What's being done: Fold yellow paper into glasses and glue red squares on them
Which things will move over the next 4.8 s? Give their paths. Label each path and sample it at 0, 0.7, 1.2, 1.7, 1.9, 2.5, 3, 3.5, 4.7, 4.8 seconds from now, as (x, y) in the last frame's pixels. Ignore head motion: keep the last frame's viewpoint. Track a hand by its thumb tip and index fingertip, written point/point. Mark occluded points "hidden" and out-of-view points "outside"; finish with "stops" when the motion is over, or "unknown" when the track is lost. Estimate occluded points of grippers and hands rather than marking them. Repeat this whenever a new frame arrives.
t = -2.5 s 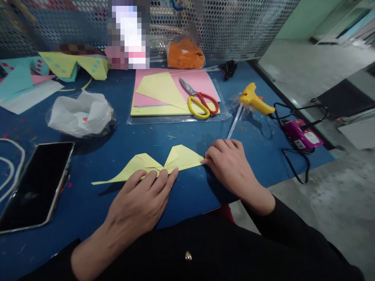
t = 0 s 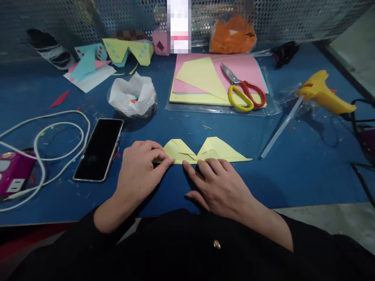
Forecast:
left hand: (171, 156)/(167, 163) (141, 161)/(142, 157) (175, 183)/(168, 163) (177, 189)/(178, 168) (169, 183)/(169, 164) (187, 166)/(190, 160) (188, 163)/(189, 161) (187, 157)/(184, 161) (190, 162)/(187, 165) (191, 162)/(188, 164)
right hand: (186, 194)/(184, 162) (182, 193)/(179, 162) (183, 193)/(181, 163) (185, 193)/(184, 164) (204, 183)/(203, 162) (208, 164)/(205, 163) (201, 159)/(197, 161) (201, 155)/(202, 160) (200, 159)/(197, 160) (200, 158)/(197, 161)

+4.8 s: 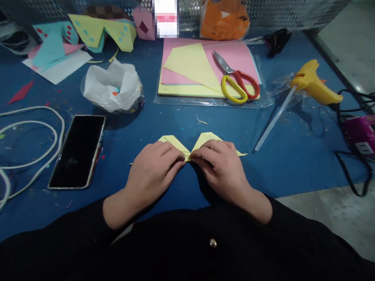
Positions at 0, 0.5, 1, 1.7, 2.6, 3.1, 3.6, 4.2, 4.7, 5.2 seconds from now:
folded yellow paper glasses: (189, 155) (189, 155) (190, 156) (189, 154) (190, 153) (189, 154) (189, 153) (192, 152) (192, 148) (193, 147)
left hand: (184, 160)/(182, 162) (182, 161)/(186, 157) (181, 165)/(189, 156) (185, 158)/(187, 158) (181, 150)/(175, 157) (179, 152)/(173, 158) (174, 151)/(170, 155) (188, 165)/(194, 156) (189, 171)/(201, 152) (191, 172)/(203, 153)
right hand: (194, 155)/(191, 158) (195, 153)/(193, 158) (196, 155)/(192, 156) (196, 156)/(193, 158) (196, 151)/(195, 154) (200, 150)/(198, 155) (204, 152)/(200, 149) (214, 150)/(209, 150) (231, 147)/(225, 146) (245, 143)/(236, 142)

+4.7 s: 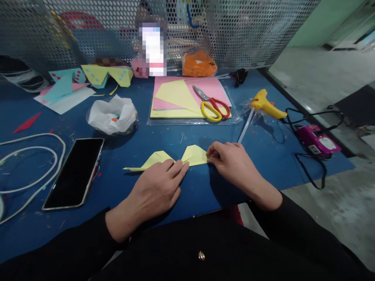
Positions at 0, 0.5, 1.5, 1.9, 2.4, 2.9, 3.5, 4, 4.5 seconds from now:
left hand: (179, 181)/(189, 164) (181, 181)/(190, 164) (181, 183)/(189, 165) (182, 188)/(182, 170) (164, 168)/(163, 172) (150, 167)/(147, 174) (122, 173)/(124, 172) (164, 188)/(160, 170) (157, 194)/(155, 175)
right hand: (214, 157)/(209, 157) (224, 153)/(217, 152) (205, 180)/(208, 158) (183, 183)/(178, 166) (179, 188)/(172, 168) (174, 193)/(167, 168) (173, 193)/(166, 169) stops

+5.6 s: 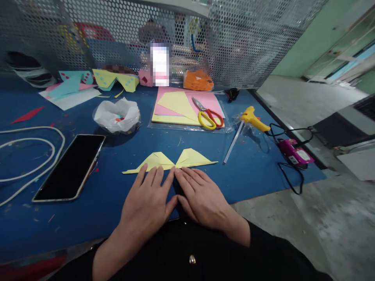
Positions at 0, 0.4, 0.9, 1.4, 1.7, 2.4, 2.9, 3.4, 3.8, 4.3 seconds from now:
folded yellow paper glasses: (175, 165) (175, 165) (175, 164) (175, 166) (173, 162) (157, 149) (140, 143) (142, 143) (155, 147) (170, 159)
left hand: (178, 191)/(175, 169) (180, 190)/(174, 167) (135, 188)/(130, 165) (158, 174)/(167, 172) (156, 166)/(160, 174) (152, 157)/(150, 153) (135, 146)/(136, 145) (136, 147)/(139, 148) (148, 154)/(153, 151) (165, 166)/(170, 163)
right hand: (181, 195)/(177, 171) (207, 179)/(209, 161) (214, 176)/(210, 160) (213, 166)/(211, 168) (226, 154)/(223, 154) (226, 143)/(227, 148) (188, 197)/(188, 158) (172, 166)/(184, 135) (199, 146)/(203, 129) (177, 166)/(172, 168)

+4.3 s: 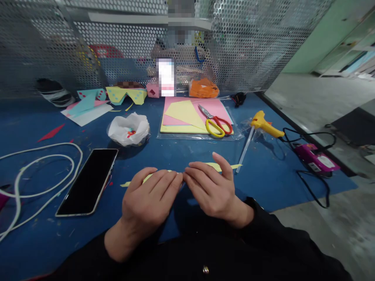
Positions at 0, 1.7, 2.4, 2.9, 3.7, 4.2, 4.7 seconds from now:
folded yellow paper glasses: (182, 173) (206, 166) (181, 166) (185, 164) (181, 172) stops
left hand: (177, 181)/(182, 177) (117, 161)/(119, 161) (178, 162)/(179, 168) (180, 160)/(182, 165) (173, 182)/(181, 173) (179, 205)/(190, 195) (189, 200)/(192, 200)
right hand: (189, 180)/(184, 182) (216, 162)/(217, 169) (233, 144)/(232, 136) (209, 152)/(209, 153) (188, 201)/(181, 196) (201, 195)/(197, 195) (199, 190)/(197, 194)

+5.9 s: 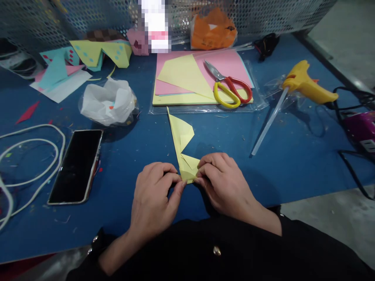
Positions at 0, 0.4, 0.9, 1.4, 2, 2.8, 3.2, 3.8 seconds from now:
left hand: (182, 179)/(180, 184) (182, 178)/(180, 186) (181, 178)/(179, 185) (181, 177)/(176, 185) (183, 180)/(188, 174) (181, 200)/(193, 181) (180, 203)/(191, 181) (179, 207)/(188, 179)
right hand: (197, 175)/(199, 178) (198, 176)/(202, 178) (198, 174)/(201, 177) (198, 175)/(202, 178) (198, 175)/(202, 178) (198, 210)/(191, 183) (192, 223)/(191, 183) (190, 231)/(191, 185)

